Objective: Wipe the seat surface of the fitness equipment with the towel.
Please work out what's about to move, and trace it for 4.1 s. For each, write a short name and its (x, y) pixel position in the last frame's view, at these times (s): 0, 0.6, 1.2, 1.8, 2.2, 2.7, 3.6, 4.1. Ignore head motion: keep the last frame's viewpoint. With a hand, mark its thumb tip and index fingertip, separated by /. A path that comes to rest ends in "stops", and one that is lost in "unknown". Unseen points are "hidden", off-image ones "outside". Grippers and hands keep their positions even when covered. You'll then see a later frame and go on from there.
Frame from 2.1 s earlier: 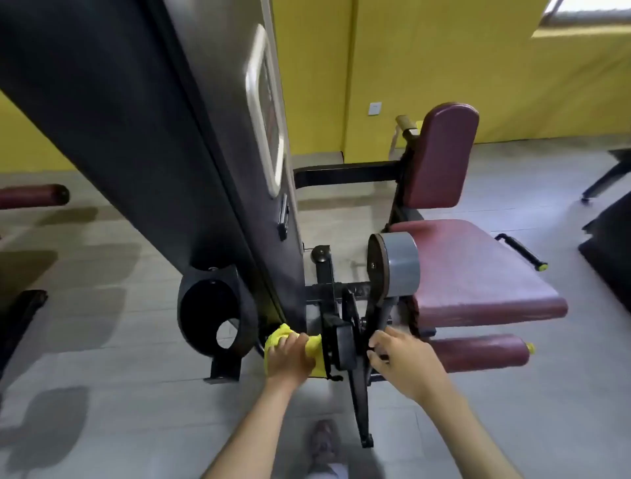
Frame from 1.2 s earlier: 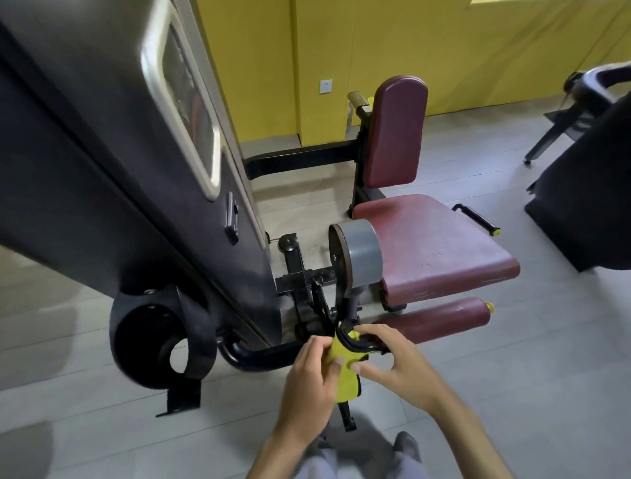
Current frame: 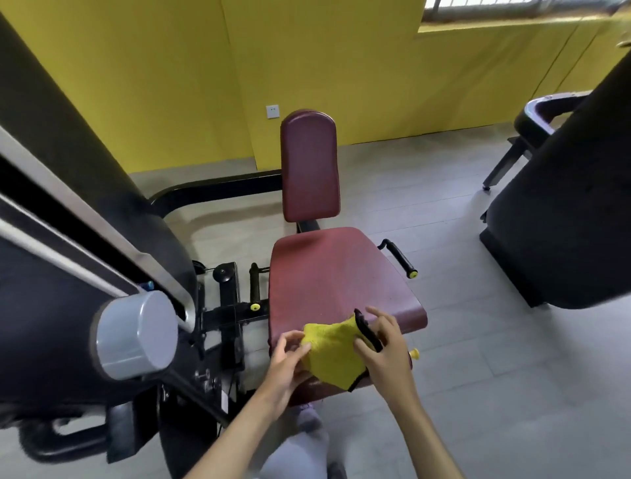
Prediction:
yellow towel with black trim: (337, 352) (310, 322) (297, 329) (352, 307) (337, 312) (405, 297) (401, 294) (332, 309)
left hand: (310, 348)/(307, 342) (292, 331)/(295, 310) (264, 327)/(266, 316) (282, 317)/(274, 312) (281, 322)/(277, 313) (284, 320)/(276, 315) (278, 317)/(272, 314) (260, 318)/(264, 314)
right hand: (356, 342)/(366, 341) (326, 329)/(336, 315) (278, 330)/(282, 313) (343, 309)/(341, 290) (318, 313)/(316, 294) (397, 299)/(386, 289) (393, 298)/(390, 282) (319, 311)/(315, 297)

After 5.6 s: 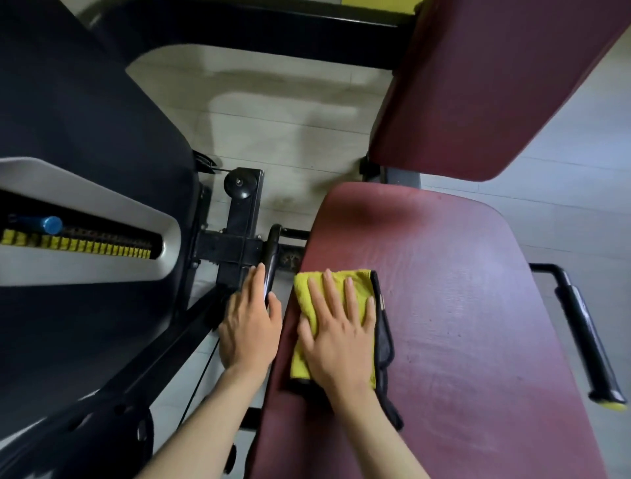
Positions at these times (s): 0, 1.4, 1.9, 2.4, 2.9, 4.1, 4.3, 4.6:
yellow towel with black trim: (340, 331) (381, 211) (411, 365) (411, 231) (452, 355) (497, 355) (473, 264) (477, 238)
left hand: (274, 296)/(262, 266) (280, 273)/(273, 238) (284, 267)/(273, 239) (355, 285)/(351, 267) (373, 295)/(370, 285) (411, 326)/(410, 300) (428, 321)/(414, 303) (431, 318)/(414, 301)
right hand: (304, 318)/(315, 278) (371, 189)/(374, 186) (390, 368)/(386, 325) (398, 216)/(398, 207) (435, 354)/(427, 315) (481, 337)/(474, 312) (468, 248)/(467, 231) (469, 230)/(470, 215)

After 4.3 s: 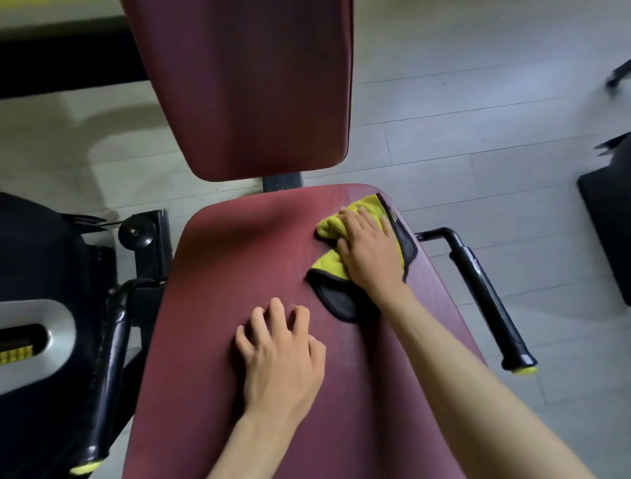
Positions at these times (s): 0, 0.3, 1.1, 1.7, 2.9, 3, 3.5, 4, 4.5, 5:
yellow towel with black trim: (359, 255) (360, 225) (371, 231) (406, 357) (188, 261) (181, 268) (182, 259) (184, 258) (164, 338) (145, 387)
left hand: (306, 345)/(295, 325) (308, 339)/(295, 322) (309, 332)/(295, 309) (287, 317)/(283, 312) (116, 342)/(92, 324) (111, 344)/(92, 323) (106, 344)/(92, 323) (111, 343)/(91, 324) (97, 339)/(94, 319) (57, 406)/(89, 373)
right hand: (345, 241)/(345, 221) (347, 219)/(348, 201) (363, 216)/(366, 206) (392, 356)/(390, 325) (154, 245)/(178, 246) (152, 263)/(172, 263) (160, 254)/(183, 250) (151, 245)/(187, 245) (130, 327)/(157, 317) (112, 379)/(142, 372)

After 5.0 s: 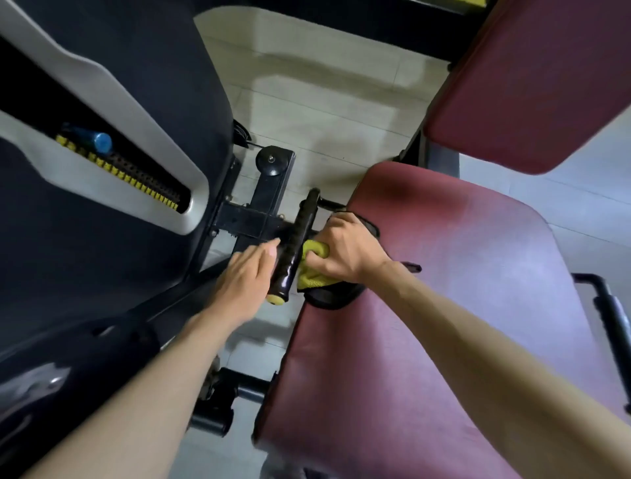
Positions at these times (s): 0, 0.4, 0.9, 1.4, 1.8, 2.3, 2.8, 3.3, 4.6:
yellow towel with black trim: (329, 269) (313, 320) (331, 270) (288, 371) (295, 360) (281, 403) (310, 439) (300, 430) outside
left hand: (267, 248)/(278, 240) (268, 261)/(285, 251) (259, 286)/(273, 265) (242, 275)/(257, 272) (248, 278)/(262, 272) (258, 281)/(272, 271) (248, 306)/(265, 290) (256, 338)/(274, 317) (417, 441)/(410, 408)
right hand: (309, 249)/(331, 256) (288, 313)/(305, 317) (303, 258)/(320, 264) (252, 380)/(282, 376) (250, 341)/(281, 345) (246, 388)/(258, 406) (295, 471)/(264, 456) (270, 455)/(232, 435) outside

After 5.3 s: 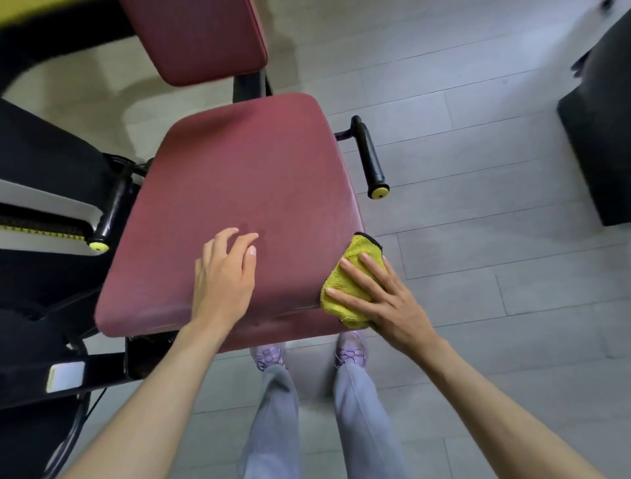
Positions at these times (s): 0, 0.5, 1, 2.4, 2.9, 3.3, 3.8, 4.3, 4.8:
yellow towel with black trim: (353, 281) (338, 253) (337, 246) (325, 216) (324, 196) (317, 155) (315, 158) (311, 132) (295, 114)
left hand: (248, 249)/(254, 238) (258, 243)/(264, 231) (255, 212)/(260, 202) (243, 176)/(254, 175) (245, 160)/(254, 159) (244, 151)/(249, 152) (239, 120)/(243, 115) (204, 134)/(205, 131) (159, 140)/(159, 139)
right hand: (359, 297)/(332, 282) (347, 213)/(360, 199) (354, 201)/(361, 223) (331, 192)/(350, 179) (338, 161)/(348, 173) (322, 118)/(337, 132) (323, 123)/(336, 137) (312, 98)/(328, 113) (271, 84)/(288, 96)

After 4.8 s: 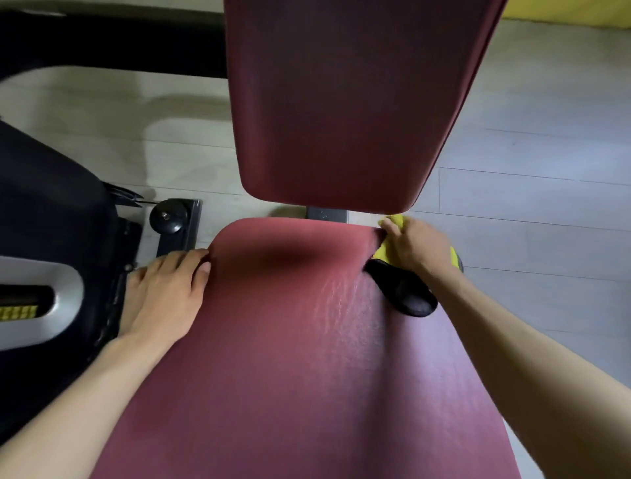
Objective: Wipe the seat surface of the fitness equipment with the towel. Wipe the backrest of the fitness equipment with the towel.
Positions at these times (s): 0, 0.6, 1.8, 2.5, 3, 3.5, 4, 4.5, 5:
yellow towel with black trim: (404, 265) (387, 257) (365, 248) (337, 251) (278, 340) (309, 432) hidden hidden hidden
left hand: (203, 265)/(202, 254) (149, 293)/(151, 268) (144, 291)/(148, 255) (141, 297)/(151, 256) (147, 288)/(146, 255) (183, 313)/(175, 271) unknown
right hand: (386, 217)/(397, 230) (380, 217)/(404, 235) (359, 216)/(376, 227) (304, 215)/(324, 228) (226, 341)/(241, 322) (294, 409)/(305, 381) unknown

